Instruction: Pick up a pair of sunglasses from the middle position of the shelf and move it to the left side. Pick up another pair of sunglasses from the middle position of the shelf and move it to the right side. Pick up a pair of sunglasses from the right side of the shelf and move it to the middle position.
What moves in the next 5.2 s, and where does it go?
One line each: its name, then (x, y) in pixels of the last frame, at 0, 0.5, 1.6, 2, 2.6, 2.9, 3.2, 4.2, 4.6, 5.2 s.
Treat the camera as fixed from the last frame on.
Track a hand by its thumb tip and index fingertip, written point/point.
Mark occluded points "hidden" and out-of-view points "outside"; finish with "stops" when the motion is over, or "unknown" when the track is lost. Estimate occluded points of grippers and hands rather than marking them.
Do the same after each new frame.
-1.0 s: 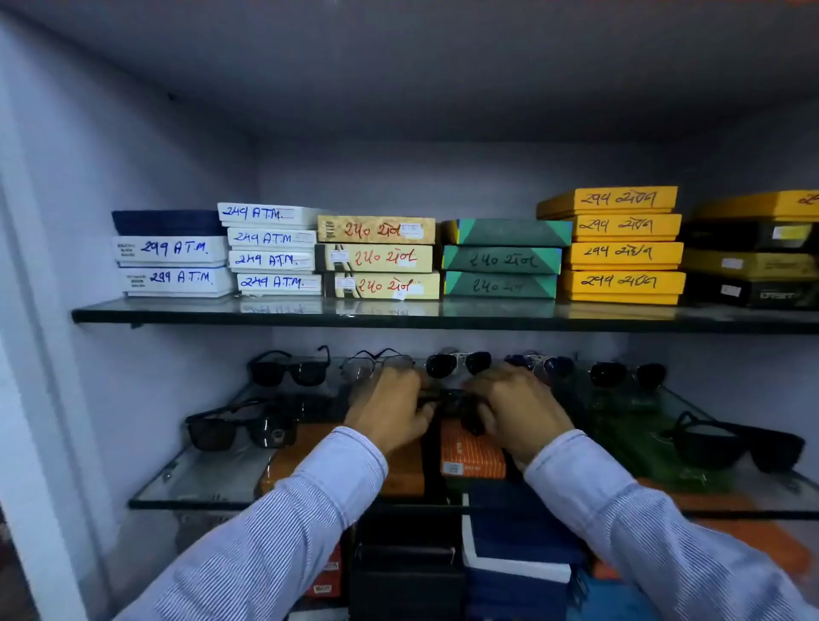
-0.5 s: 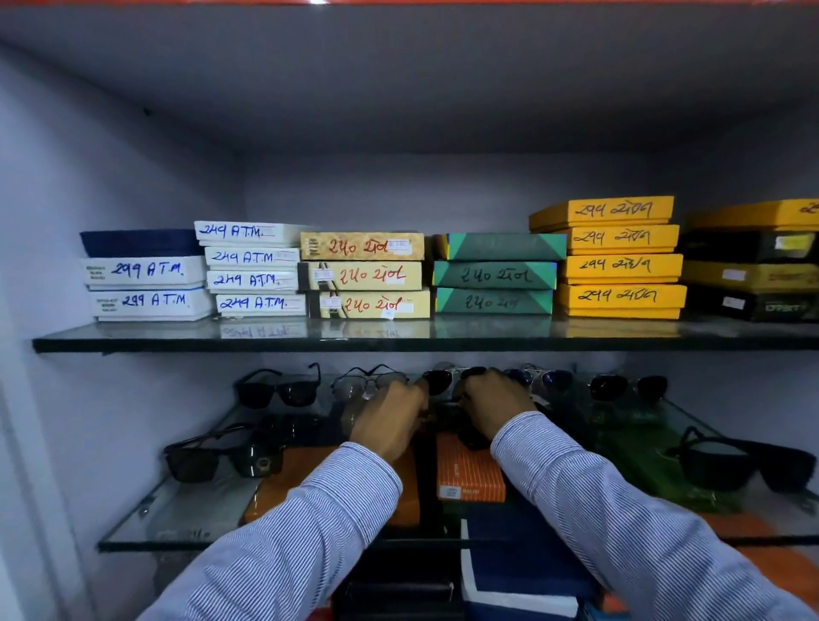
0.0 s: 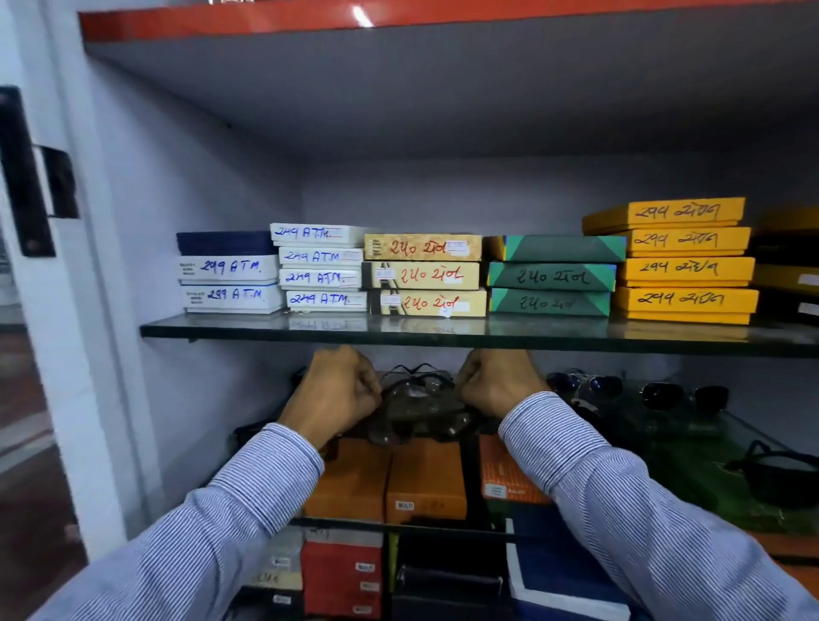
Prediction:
brown-tinted sunglasses: (420, 421) (398, 451) hidden hidden (424, 461) stops
dark-framed brown-lens sunglasses: hidden hidden (524, 433) (528, 410) (525, 435) (526, 460) (525, 470) (540, 472) hidden hidden
black sunglasses: hidden (595, 435) hidden hidden hidden hidden hidden (632, 406) (684, 433) (663, 470)
left hand: (372, 397)/(376, 396) (359, 408)/(357, 405) (518, 415)/(509, 412) (514, 404)/(512, 399) (487, 410)/(480, 399) (488, 434)/(477, 424) (487, 445)/(477, 433) (589, 392)/(581, 384) (643, 420)/(618, 421) (603, 439)/(587, 430)
right hand: (462, 389)/(462, 387) (450, 413)/(457, 403) (549, 424)/(541, 412) (548, 413)/(533, 394) (564, 410)/(568, 412) (563, 436)/(568, 430) (560, 446)/(568, 441) (672, 411)/(661, 401) (718, 403)/(712, 402) (700, 444)/(720, 422)

